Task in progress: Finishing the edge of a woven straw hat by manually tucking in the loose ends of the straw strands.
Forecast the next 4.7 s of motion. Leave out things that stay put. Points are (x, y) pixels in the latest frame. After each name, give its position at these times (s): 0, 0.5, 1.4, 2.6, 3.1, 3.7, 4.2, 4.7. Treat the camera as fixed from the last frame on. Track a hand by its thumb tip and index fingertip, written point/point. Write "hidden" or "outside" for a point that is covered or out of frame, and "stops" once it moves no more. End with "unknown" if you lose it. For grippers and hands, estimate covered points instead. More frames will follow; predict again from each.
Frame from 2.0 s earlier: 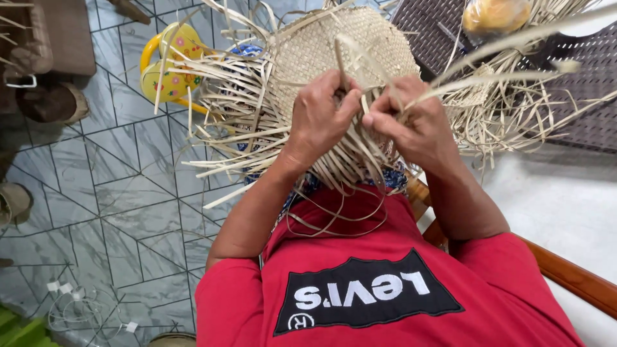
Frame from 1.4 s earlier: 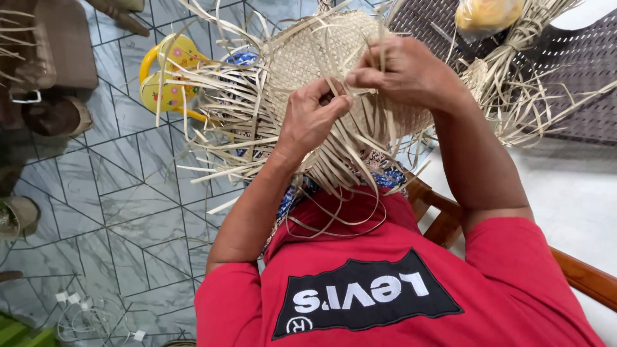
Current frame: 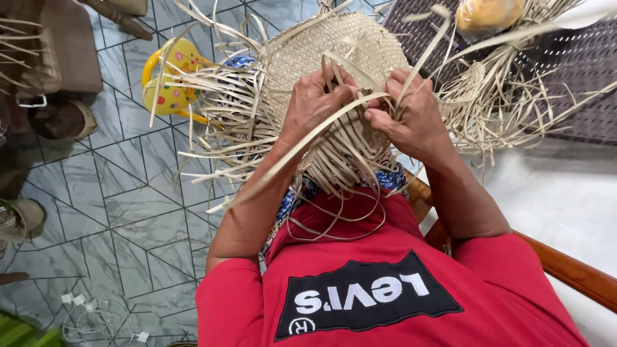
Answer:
woven straw hat with loose strands: (337, 92) (338, 88) (356, 68) (319, 68) (327, 70) (330, 60) (336, 57) (335, 59)
left hand: (351, 86)/(351, 90) (362, 93)/(364, 94) (350, 78)/(356, 69) (339, 16)/(341, 21) outside/(263, 6) (325, 90)/(326, 88) (327, 97)/(326, 93) (330, 98)/(325, 98)
right hand: (368, 111)/(379, 111) (374, 84)/(379, 78) unknown

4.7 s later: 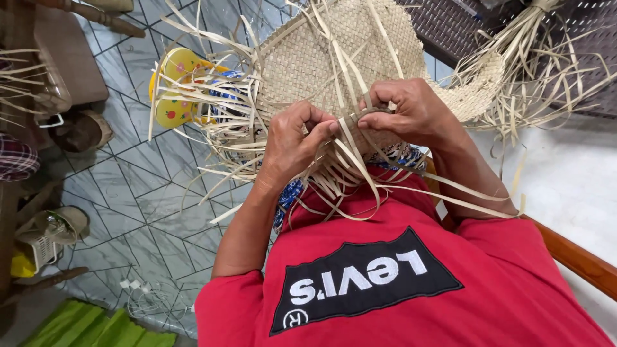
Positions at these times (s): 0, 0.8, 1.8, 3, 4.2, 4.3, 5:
woven straw hat with loose strands: (337, 81) (342, 79) (338, 81) (343, 75) (343, 79) (344, 78) (352, 78)
left hand: (336, 123)/(330, 122) (336, 125)/(328, 119) (321, 126)/(312, 126) (349, 100)/(344, 105) (365, 100)/(357, 99) (365, 100)/(353, 97) (362, 92)/(381, 80)
right hand: (356, 121)/(370, 119) (366, 114)/(376, 111) (361, 109)/(380, 109) (383, 93)/(387, 87) (380, 102)/(381, 92) (369, 102)/(376, 92) (383, 117)/(384, 97)

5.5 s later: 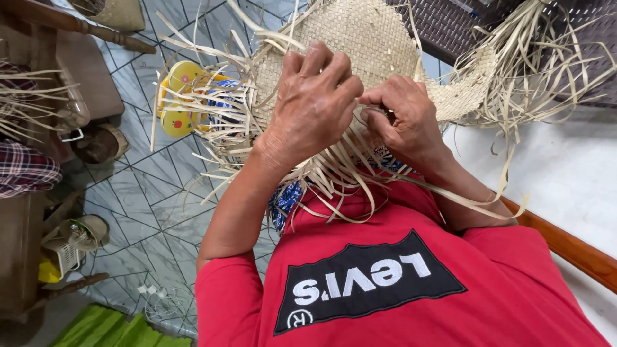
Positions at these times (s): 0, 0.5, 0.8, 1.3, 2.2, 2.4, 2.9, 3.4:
woven straw hat with loose strands: (335, 77) (341, 77) (344, 76) (343, 77) (356, 79) (359, 79) stops
left hand: (354, 95)/(349, 92) (347, 99)/(347, 118) (344, 85)/(349, 106) (348, 72)/(347, 90) (344, 75)/(342, 86) stops
right hand: (365, 111)/(366, 106) (375, 108)/(369, 103) (381, 112)/(368, 101) (386, 102)/(364, 97) (380, 118)/(377, 114) (389, 113)/(390, 94) (380, 128)/(377, 121) (375, 128)/(373, 122)

